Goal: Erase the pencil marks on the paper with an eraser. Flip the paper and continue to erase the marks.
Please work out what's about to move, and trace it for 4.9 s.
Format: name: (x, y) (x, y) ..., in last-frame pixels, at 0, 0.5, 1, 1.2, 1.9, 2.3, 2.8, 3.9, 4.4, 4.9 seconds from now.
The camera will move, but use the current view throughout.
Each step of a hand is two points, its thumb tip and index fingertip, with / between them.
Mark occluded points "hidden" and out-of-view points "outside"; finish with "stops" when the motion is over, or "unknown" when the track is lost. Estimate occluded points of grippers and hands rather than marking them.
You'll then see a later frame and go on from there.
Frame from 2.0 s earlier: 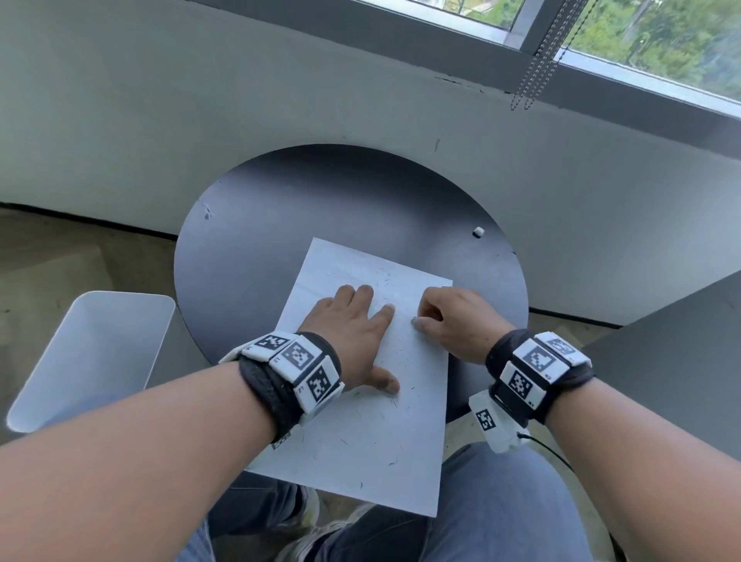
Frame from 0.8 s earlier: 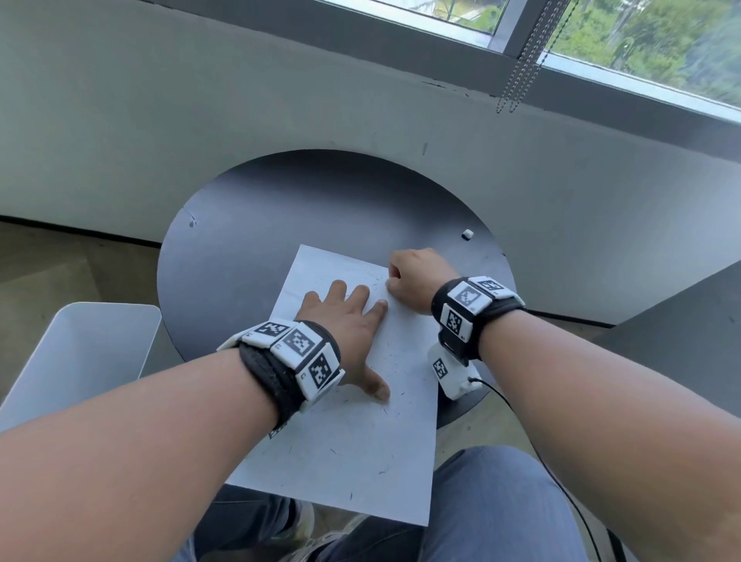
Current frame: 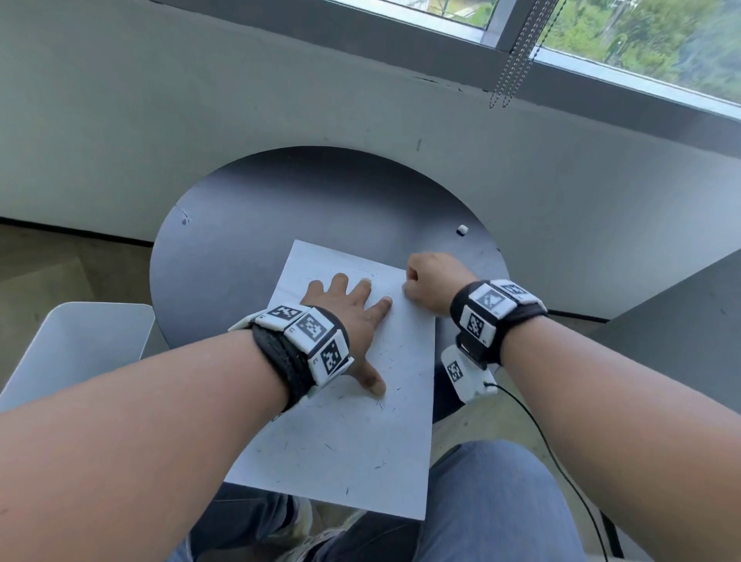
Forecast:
white paper sheet: (350, 369) (348, 367) (348, 365) (348, 364) (346, 354) (356, 347) (278, 357) (235, 330) (241, 290) (194, 136)
left hand: (385, 392)/(386, 295) (385, 393)/(379, 291) (387, 393)/(381, 293) (390, 387)/(379, 291) (348, 388)/(354, 288) (368, 377)/(349, 279) (205, 300)/(176, 307) (147, 282)/(129, 306) (156, 274)/(127, 276) (99, 116)/(61, 140)
right hand: (412, 281)/(413, 286) (403, 274)/(405, 279) (399, 365)/(411, 371) (399, 302)/(404, 306) (389, 318)/(397, 322) (379, 313)/(386, 320) (341, 338)/(346, 344) (317, 275)/(323, 266) (318, 231)/(331, 241) (303, 160)/(318, 172)

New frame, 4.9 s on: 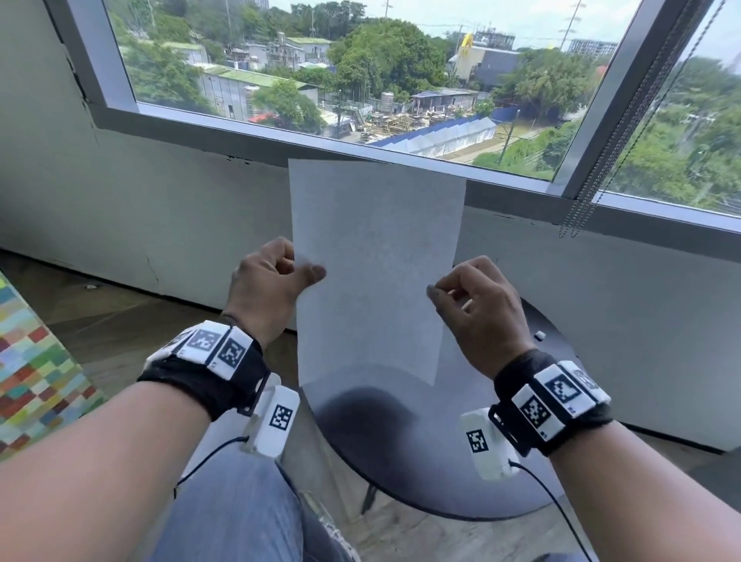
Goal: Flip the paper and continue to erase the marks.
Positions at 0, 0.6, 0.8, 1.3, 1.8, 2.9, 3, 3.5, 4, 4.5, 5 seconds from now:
white paper sheet: (373, 276) (368, 208) (360, 295) (378, 289) (442, 411) (425, 432) (419, 431) (437, 425) (437, 433) stops
small grey-white round eraser: hidden hidden hidden hidden hidden hidden (455, 415) (492, 379) (471, 345) hidden hidden
left hand: (330, 266)/(305, 276) (314, 249)/(308, 262) (312, 329)/(308, 337) (326, 337)/(323, 339) (403, 420)/(391, 405) (369, 432)/(360, 413) (368, 435)/(358, 415) (396, 433)/(374, 399) (397, 454)/(379, 410) (404, 473)/(404, 379) (404, 473)/(404, 378)
right hand: (433, 290)/(441, 297) (440, 275)/(446, 285) (422, 321)/(431, 331) (439, 300)/(449, 310) (473, 377)/(477, 383) (471, 372)/(472, 372) (458, 413)/(462, 413) (489, 381)/(490, 378) (471, 349)/(470, 342) (426, 370)/(422, 375) (423, 401)/(418, 406)

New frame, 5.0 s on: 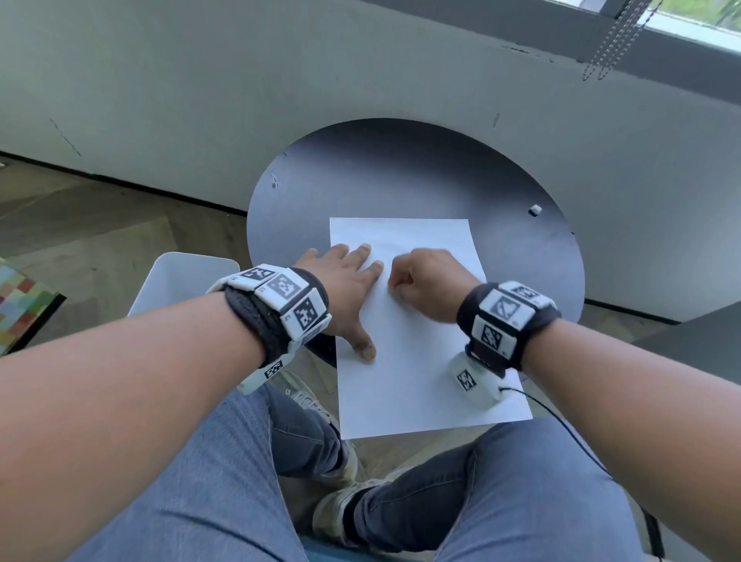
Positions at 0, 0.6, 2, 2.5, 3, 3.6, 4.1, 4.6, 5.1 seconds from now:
white paper sheet: (415, 315) (413, 314) (416, 314) (417, 313) (417, 315) (418, 315) (402, 318) (372, 328) (368, 277)
left hand: (374, 357)/(377, 259) (379, 356)/(377, 257) (360, 347)/(344, 248) (359, 349)/(353, 251) (374, 352)/(362, 258) (376, 353)/(365, 260) (303, 291)/(289, 290) (310, 316)/(294, 310) (295, 254)/(314, 240)
right hand: (398, 283)/(392, 288) (416, 301)/(412, 308) (363, 276)/(362, 280) (379, 316)/(383, 322) (422, 341)/(424, 347) (478, 285)/(479, 290) (466, 279)/(467, 288) (434, 276)/(431, 287) (456, 236)/(459, 233)

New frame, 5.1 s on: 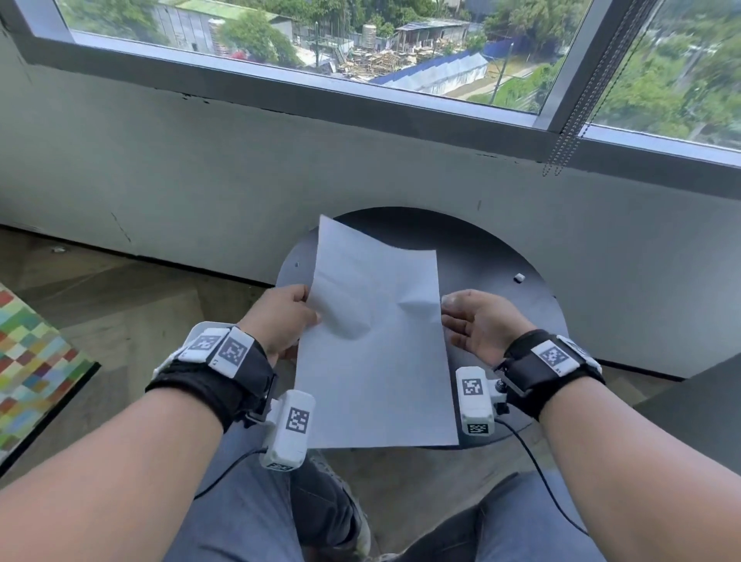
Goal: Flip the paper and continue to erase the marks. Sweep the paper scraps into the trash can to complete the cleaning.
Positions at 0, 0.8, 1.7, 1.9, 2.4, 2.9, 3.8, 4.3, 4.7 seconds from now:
white paper sheet: (375, 338) (326, 181) (427, 205) (448, 233) (437, 250) stops
left hand: (316, 321)/(331, 309) (256, 200)/(261, 204) (331, 236)/(323, 195) (389, 311)/(395, 263) (413, 306)/(397, 287) (370, 276)/(370, 256) (289, 363)/(297, 292) (296, 362)/(295, 301) (301, 357)/(297, 289)
right hand: (446, 303)/(448, 301) (399, 220)/(402, 223) (472, 254)/(476, 254) (480, 270)/(481, 271) (468, 274)/(469, 273) (492, 293)/(497, 291) (328, 358)/(361, 328) (349, 350)/(345, 351) (342, 339)/(330, 323)

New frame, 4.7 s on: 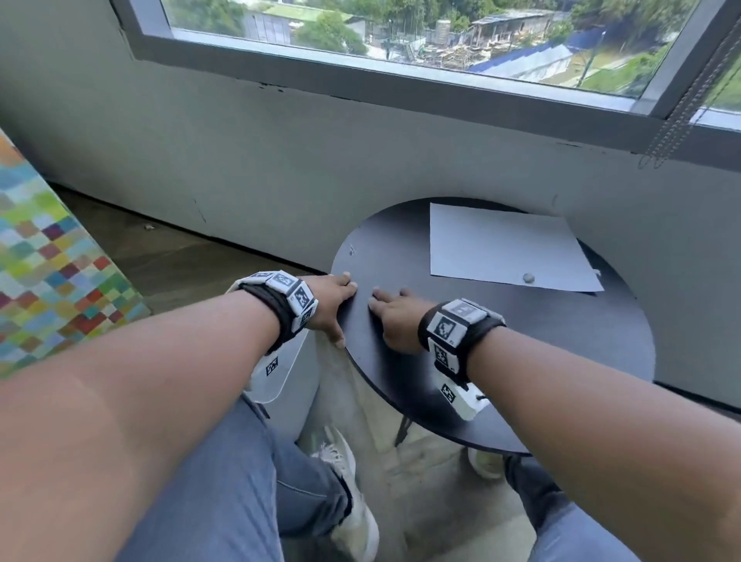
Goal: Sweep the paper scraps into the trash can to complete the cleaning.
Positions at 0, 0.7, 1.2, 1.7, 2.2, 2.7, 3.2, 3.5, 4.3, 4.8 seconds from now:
white plastic trash can: (289, 382) (289, 382) (289, 382) (289, 382) (289, 382) (289, 382) (289, 382) (289, 382) (289, 382) (267, 365)
left hand: (349, 342)/(350, 274) (347, 347)/(339, 279) (350, 348)/(348, 291) (370, 341)/(370, 323) (394, 337)/(391, 317) (355, 361)/(353, 287) (356, 361)/(354, 287) (355, 359)/(353, 287) (314, 310)/(318, 278) (239, 366)/(225, 373)
right hand: (391, 329)/(380, 312) (365, 302)/(361, 300) (367, 280)/(359, 275) (406, 282)/(389, 279) (440, 275)/(430, 267) (481, 390)/(533, 386) (418, 326)/(460, 311) (372, 343)/(419, 329) (398, 313)/(428, 307) (360, 308)/(380, 289)

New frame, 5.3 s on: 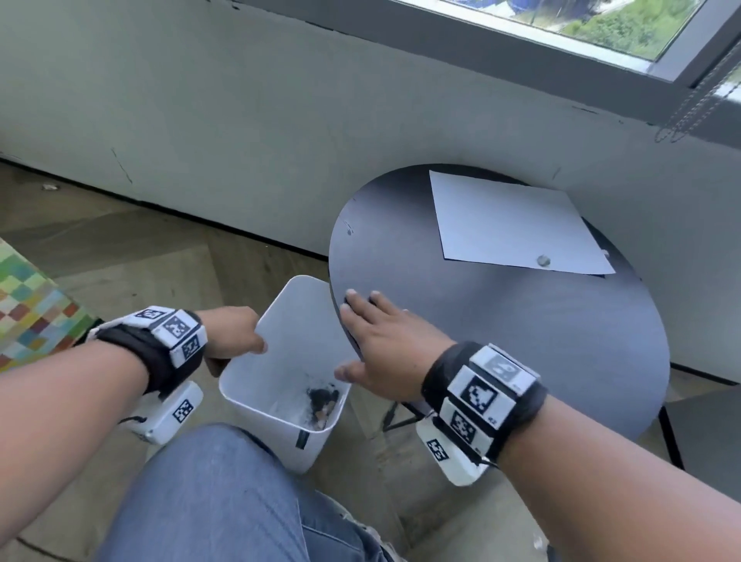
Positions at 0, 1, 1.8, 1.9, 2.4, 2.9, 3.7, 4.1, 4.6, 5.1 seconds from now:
white plastic trash can: (292, 369) (334, 397) (313, 387) (320, 386) (321, 385) (322, 384) (323, 388) stops
left hand: (262, 350)/(251, 358) (283, 374)/(276, 393) (273, 370)/(273, 388) (271, 369)/(269, 388) (273, 370)/(269, 390) (275, 370)/(272, 391) stops
right hand: (337, 367)/(344, 305) (410, 349)/(460, 325) (326, 370)/(337, 317) (398, 319)/(420, 278) (366, 356)/(377, 304) (366, 378)/(370, 311) (351, 364)/(360, 302) (358, 287)/(372, 251) (384, 322)/(395, 277) (382, 360)/(399, 302)

